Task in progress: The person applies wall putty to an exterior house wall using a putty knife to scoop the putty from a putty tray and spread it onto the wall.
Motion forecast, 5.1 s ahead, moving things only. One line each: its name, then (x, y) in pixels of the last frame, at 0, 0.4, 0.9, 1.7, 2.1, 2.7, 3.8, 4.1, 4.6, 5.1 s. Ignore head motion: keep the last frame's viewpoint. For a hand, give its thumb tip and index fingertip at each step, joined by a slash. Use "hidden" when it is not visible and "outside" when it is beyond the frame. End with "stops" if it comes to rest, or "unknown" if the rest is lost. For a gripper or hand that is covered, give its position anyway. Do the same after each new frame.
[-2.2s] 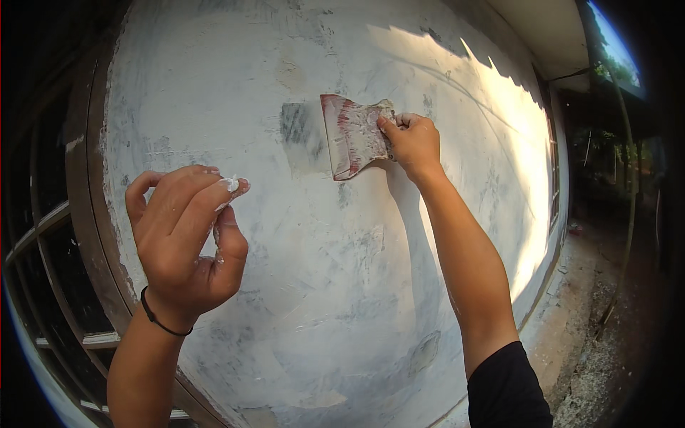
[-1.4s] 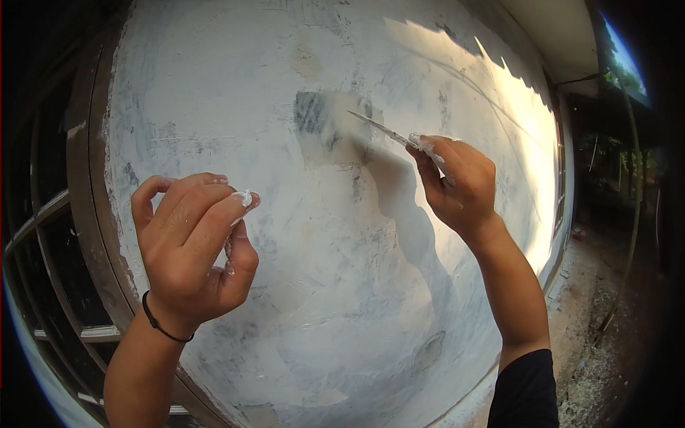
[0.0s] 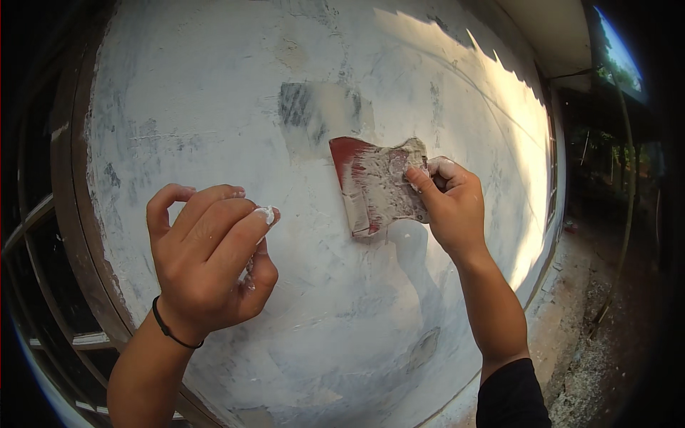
wide red putty knife: (379, 186) (426, 169) (333, 147) (425, 119) (278, 111) hidden (333, 105) (311, 98) (273, 99) (213, 141)
small clear putty-smeared scraper: (250, 267) (246, 269) (181, 301) outside outside hidden outside (150, 418) (129, 424) outside
left hand: (247, 244)/(262, 223) (240, 245)/(253, 226) (174, 285)/(181, 264) (136, 413)/(129, 392) outside unknown
right hand: (409, 171)/(416, 189) (447, 154)/(446, 166) (315, 183)/(316, 183) (427, 120)/(432, 133) (241, 142)/(246, 140) unknown

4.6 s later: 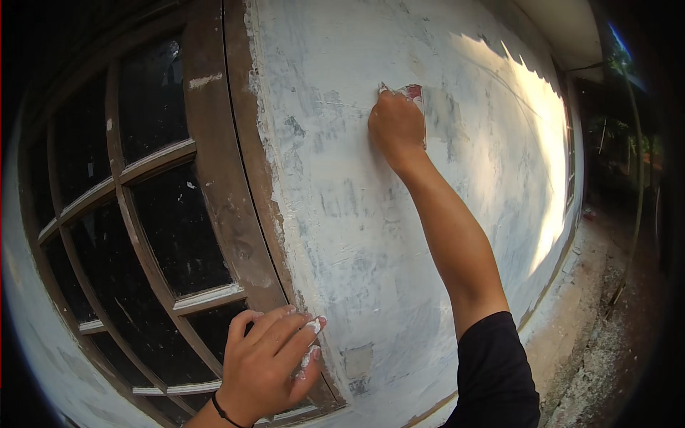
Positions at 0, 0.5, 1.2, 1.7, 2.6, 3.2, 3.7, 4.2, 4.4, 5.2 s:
wide red putty knife: (406, 95) (410, 118) (345, 256) outside hidden hidden hidden hidden hidden hidden
small clear putty-smeared scraper: (308, 355) (358, 346) outside hidden hidden hidden hidden hidden hidden hidden
left hand: (309, 353)/(316, 330) (359, 341)/(375, 313) (281, 351)/(283, 313) unknown
right hand: (381, 110)/(383, 110) (425, 115)/(426, 130) (380, 211)/(366, 221) outside unknown

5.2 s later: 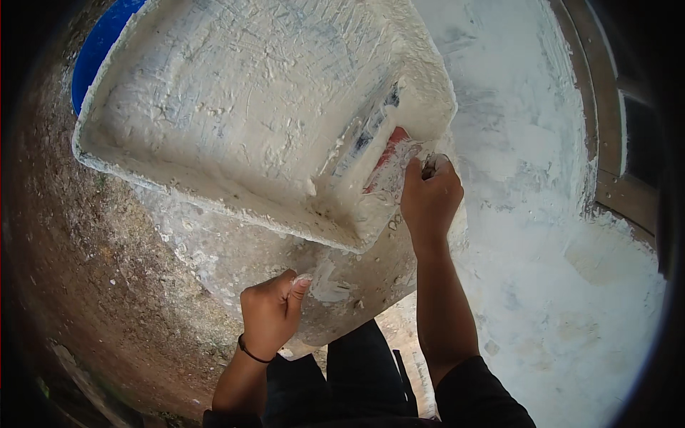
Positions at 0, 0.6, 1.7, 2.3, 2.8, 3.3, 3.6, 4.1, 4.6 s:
wide red putty knife: (393, 169) (385, 173) (361, 206) (365, 203) (375, 195) (424, 164) (427, 183) (596, 326) outside
small clear putty-smeared scraper: (308, 279) (315, 278) (319, 288) (320, 285) (324, 291) (346, 310) (362, 326) outside hidden
left hand: (305, 278)/(293, 290) (312, 286)/(307, 285) (325, 295)/(317, 294) (325, 294)/(314, 292) (330, 298)/(321, 298) (351, 313)/(343, 314) (370, 328)/(366, 323) outside unknown
right hand: (414, 159)/(420, 171) (409, 171)/(417, 190) (394, 191)/(375, 196) (383, 185)/(365, 191) (382, 180)/(376, 178) (424, 141)/(415, 133) (442, 159)/(424, 148) (605, 321)/(614, 297) outside

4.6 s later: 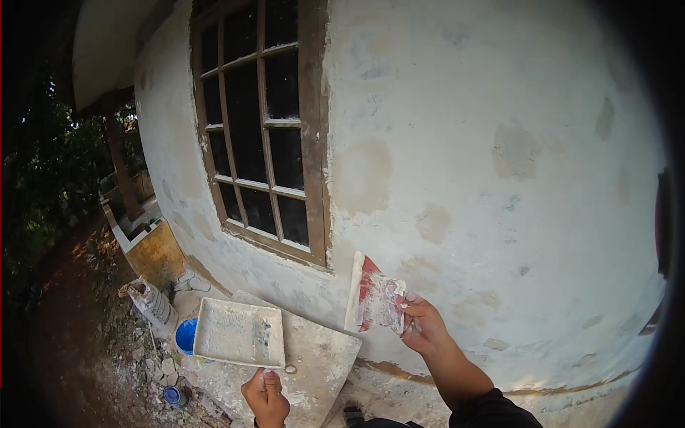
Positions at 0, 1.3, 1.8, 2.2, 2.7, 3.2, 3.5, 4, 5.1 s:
left hand: (267, 368)/(275, 386) (633, 315)/(624, 327) unknown

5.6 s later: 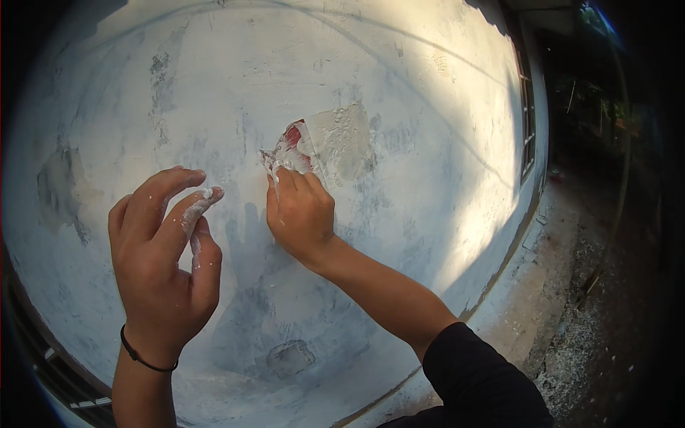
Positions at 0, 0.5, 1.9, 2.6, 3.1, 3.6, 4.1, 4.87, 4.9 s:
wide red putty knife: (291, 154) (353, 139) (356, 141) (323, 135) (371, 140) (326, 131) (343, 147) (321, 142) (310, 147)
small clear putty-smeared scraper: (196, 235) (337, 164) (284, 210) (270, 233) (296, 220) (252, 255) (287, 242) (238, 271) (234, 272)
left hand: (192, 232)/(205, 200) (328, 160)/(339, 142) (280, 204)/(292, 180) (270, 228)/(278, 199) (296, 218)/(304, 196) (251, 252)/(257, 226) (285, 237)/(295, 211) (234, 263)/(246, 241) (231, 264)/(243, 243)
right hand: (274, 184)/(277, 174) (374, 128)/(387, 141) (381, 131)/(386, 140) (313, 168)/(315, 152) (393, 129)/(399, 140) (317, 161)/(321, 157) (368, 137)/(374, 146) (304, 170)/(307, 168) (295, 174)/(298, 173)

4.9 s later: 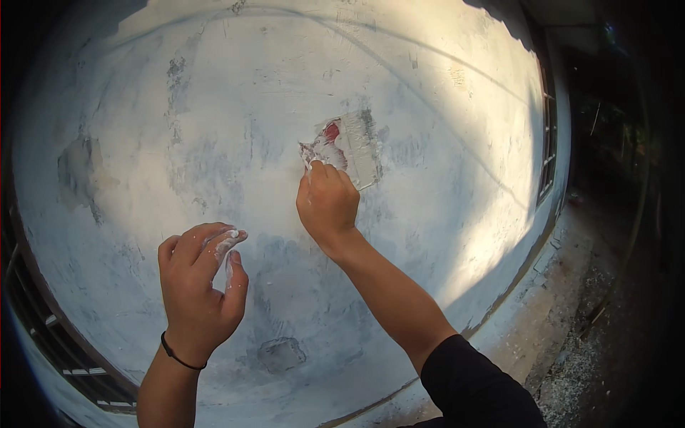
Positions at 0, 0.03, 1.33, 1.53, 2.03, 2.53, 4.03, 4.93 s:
wide red putty knife: (326, 149) (316, 154) (347, 143) (300, 154) (372, 148) (391, 142) (346, 144) (406, 151)
small clear putty-smeared scraper: (229, 265) (226, 265) (267, 242) (285, 205) (299, 217) (290, 211) (248, 238) (298, 218)
left hand: (227, 258)/(239, 239) (224, 259)/(237, 241) (271, 237)/(278, 218) (289, 207)/(294, 183) (297, 211)/(311, 188) (287, 204)/(299, 189) (248, 230)/(260, 211) (302, 214)/(309, 194)
right hand: (308, 175)/(311, 173) (299, 178)/(302, 177) (337, 172)/(340, 170) (283, 191)/(287, 191) (396, 138)/(402, 150) (406, 144)/(406, 143) (330, 171)/(331, 162) (423, 151)/(421, 157)

